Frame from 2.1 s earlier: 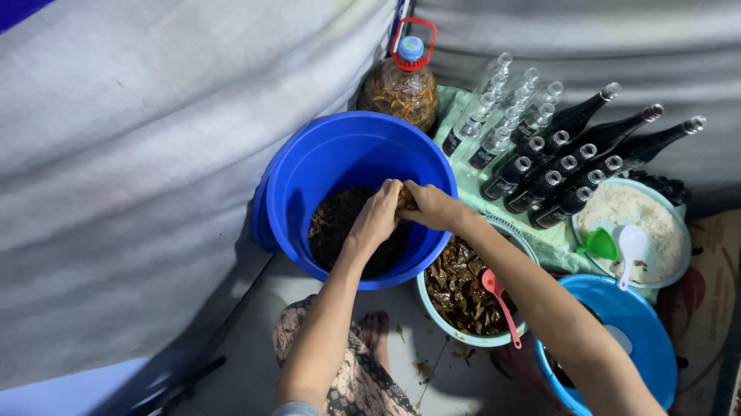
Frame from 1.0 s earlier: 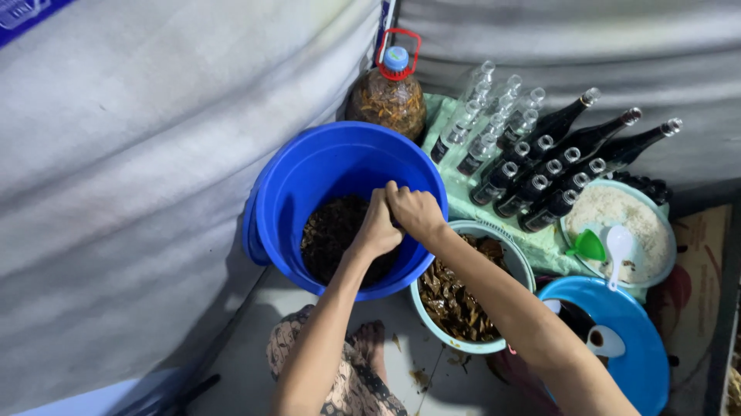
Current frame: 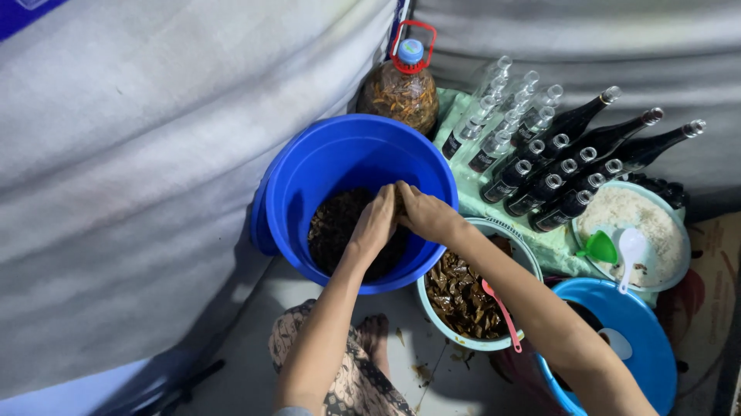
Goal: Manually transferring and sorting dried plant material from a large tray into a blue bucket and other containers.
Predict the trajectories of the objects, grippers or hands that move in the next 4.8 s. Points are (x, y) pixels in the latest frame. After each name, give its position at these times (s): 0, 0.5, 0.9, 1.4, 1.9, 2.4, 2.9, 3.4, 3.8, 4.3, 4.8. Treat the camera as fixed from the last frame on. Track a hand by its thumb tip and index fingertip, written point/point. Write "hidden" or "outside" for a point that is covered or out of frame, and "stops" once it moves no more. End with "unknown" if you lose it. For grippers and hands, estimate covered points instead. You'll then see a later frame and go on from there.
clump of dried brown leaves: (399, 203) (389, 211) (395, 209) (405, 206) (396, 208) (398, 211) (400, 219) (411, 218) (406, 205) (401, 223) (393, 213)
left hand: (387, 214)/(394, 187) (385, 207)/(385, 213) (380, 210)/(384, 207) (388, 226)/(403, 180) (381, 217)/(386, 199) (388, 221)/(393, 198) (394, 226)/(392, 224) (400, 213)/(400, 224) (395, 222)/(396, 202) (396, 216)/(401, 205) (396, 224)/(390, 200)
right hand: (404, 218)/(402, 186) (404, 211)/(393, 184) (407, 215)/(413, 217) (405, 231)/(410, 192) (413, 221)/(405, 185) (415, 211)/(412, 210) (414, 211)/(412, 208) (424, 219)/(426, 225) (410, 214)/(412, 208) (406, 244)/(406, 204) (408, 235)/(396, 191)

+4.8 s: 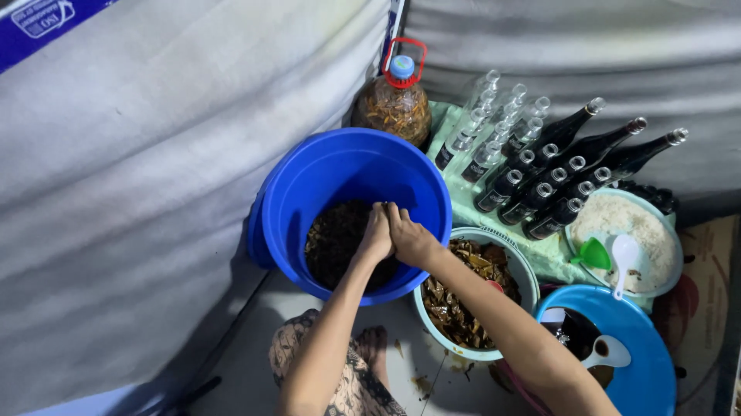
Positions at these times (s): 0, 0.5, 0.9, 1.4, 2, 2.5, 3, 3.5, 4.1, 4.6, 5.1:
left hand: (391, 232)/(385, 208) (379, 234)/(388, 209) (390, 223)/(393, 223) (387, 213)/(388, 217) (381, 221)/(389, 200) (390, 228)/(387, 202) (389, 213)/(385, 207) (401, 233)/(386, 209) (382, 235)/(387, 223) (387, 222)/(389, 214) (395, 239)/(398, 237)
right hand: (403, 242)/(390, 199) (410, 228)/(402, 213) (409, 214)/(405, 210) (407, 219)/(407, 210) (409, 235)/(402, 208) (411, 240)/(391, 190) (399, 241)/(391, 193) (405, 233)/(399, 207) (409, 227)/(395, 209) (404, 228)/(386, 199) (413, 230)/(409, 229)

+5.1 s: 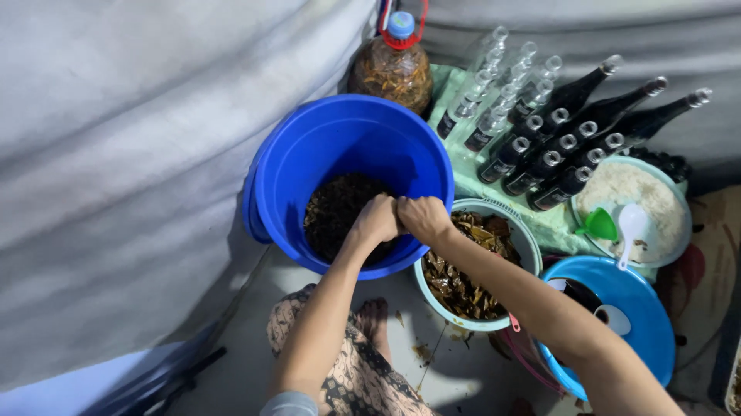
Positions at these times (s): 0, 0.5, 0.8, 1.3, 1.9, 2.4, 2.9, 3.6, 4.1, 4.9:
clump of dried brown leaves: (397, 211) (392, 200) (393, 206) (398, 200) (396, 214) (401, 213) (386, 201) (357, 174) hidden hidden
left hand: (395, 222)/(398, 219) (386, 199)/(388, 194) (390, 208)/(391, 200) (386, 196)/(386, 207) (385, 207)/(391, 218) (392, 212)/(391, 221) (373, 203)/(375, 195) (343, 189)/(339, 147) (350, 176)/(353, 184) (654, 272)/(702, 255)
right hand: (414, 211)/(410, 210) (412, 209)/(403, 186) (411, 205)/(406, 207) (415, 206)/(420, 212) (412, 211)/(409, 208) (410, 224)/(421, 227) (404, 211)/(407, 215) (377, 181)/(365, 158) (374, 182)/(374, 176) (688, 299)/(707, 281)

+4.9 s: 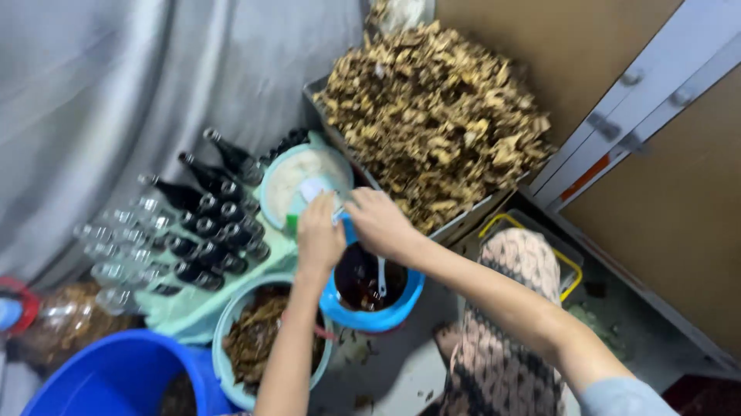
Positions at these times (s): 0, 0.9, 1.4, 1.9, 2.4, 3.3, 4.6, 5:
handful of dried tan leaves: hidden (450, 128) (458, 118) (468, 115) (466, 120) (482, 121) (486, 124) (486, 127)
left hand: (339, 224)/(333, 194) (439, 139)/(447, 104) (435, 123)/(449, 103) (458, 138)/(464, 81) (444, 148)/(464, 93) (452, 140)/(499, 83) (469, 110)/(476, 104) (467, 161)/(489, 99)
right hand: (358, 220)/(347, 205) (457, 141)/(453, 115) (470, 132)/(464, 102) (473, 137)/(478, 88) (466, 137)/(467, 95) (485, 128)/(486, 105) (481, 151)/(501, 72) (498, 143)/(486, 109)

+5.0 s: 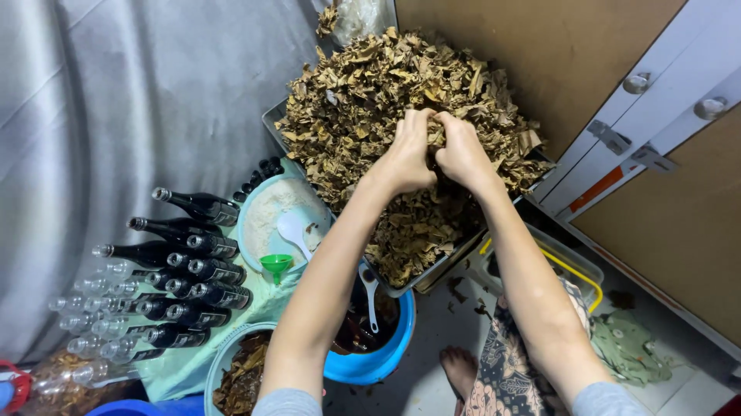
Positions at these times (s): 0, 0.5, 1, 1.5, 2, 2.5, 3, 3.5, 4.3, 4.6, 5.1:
handful of dried tan leaves: (434, 139) (432, 135) (437, 134) (421, 146) (407, 163) (406, 153) (415, 152) (354, 184) outside outside outside
left hand: (423, 175)/(431, 112) (415, 134)/(424, 113) (422, 165)/(436, 100) (405, 146)/(412, 132) (397, 188)/(401, 146) (391, 157)/(399, 146) (396, 177)/(408, 139) (331, 198)/(337, 165) outside outside outside
right hand: (449, 152)/(432, 121) (444, 151)/(435, 122) (448, 154)/(439, 112) (424, 168)/(425, 121) (424, 172)/(413, 145) (416, 183)/(408, 141) (432, 167)/(421, 132) (359, 199)/(342, 171) outside outside outside

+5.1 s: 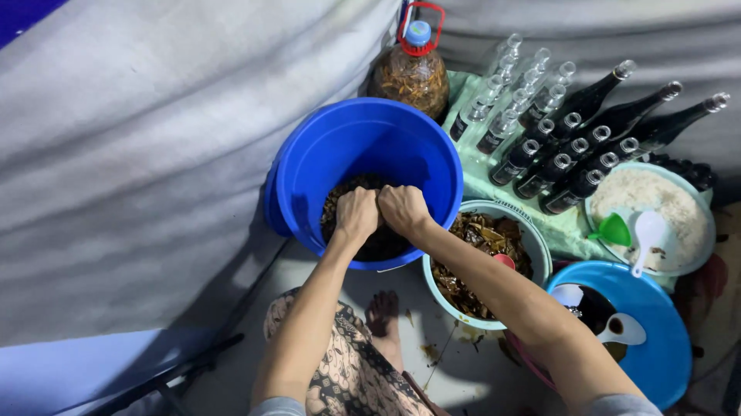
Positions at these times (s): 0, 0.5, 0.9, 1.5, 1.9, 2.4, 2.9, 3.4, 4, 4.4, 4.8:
handful of dried tan leaves: (377, 203) (379, 195) (393, 184) (391, 193) (390, 198) (391, 208) (393, 193) (401, 192) (396, 191) (393, 197) (385, 192)
left hand: (368, 199)/(368, 210) (363, 179)/(374, 196) (389, 207)/(387, 174) (377, 191)/(382, 185) (384, 196)/(391, 184) (383, 199)/(387, 210) (392, 219)/(389, 177) (387, 197)/(393, 173) (385, 199)/(390, 193) (382, 193)/(386, 202) (375, 213)/(370, 179)
right hand: (394, 200)/(391, 203) (392, 200)/(397, 198) (394, 208)/(391, 183) (400, 223)/(403, 176) (400, 202)/(397, 178) (407, 203)/(404, 204) (407, 204)/(406, 181) (413, 207)/(408, 184) (409, 184)/(407, 180) (407, 192)/(405, 194) (402, 199)/(401, 183)

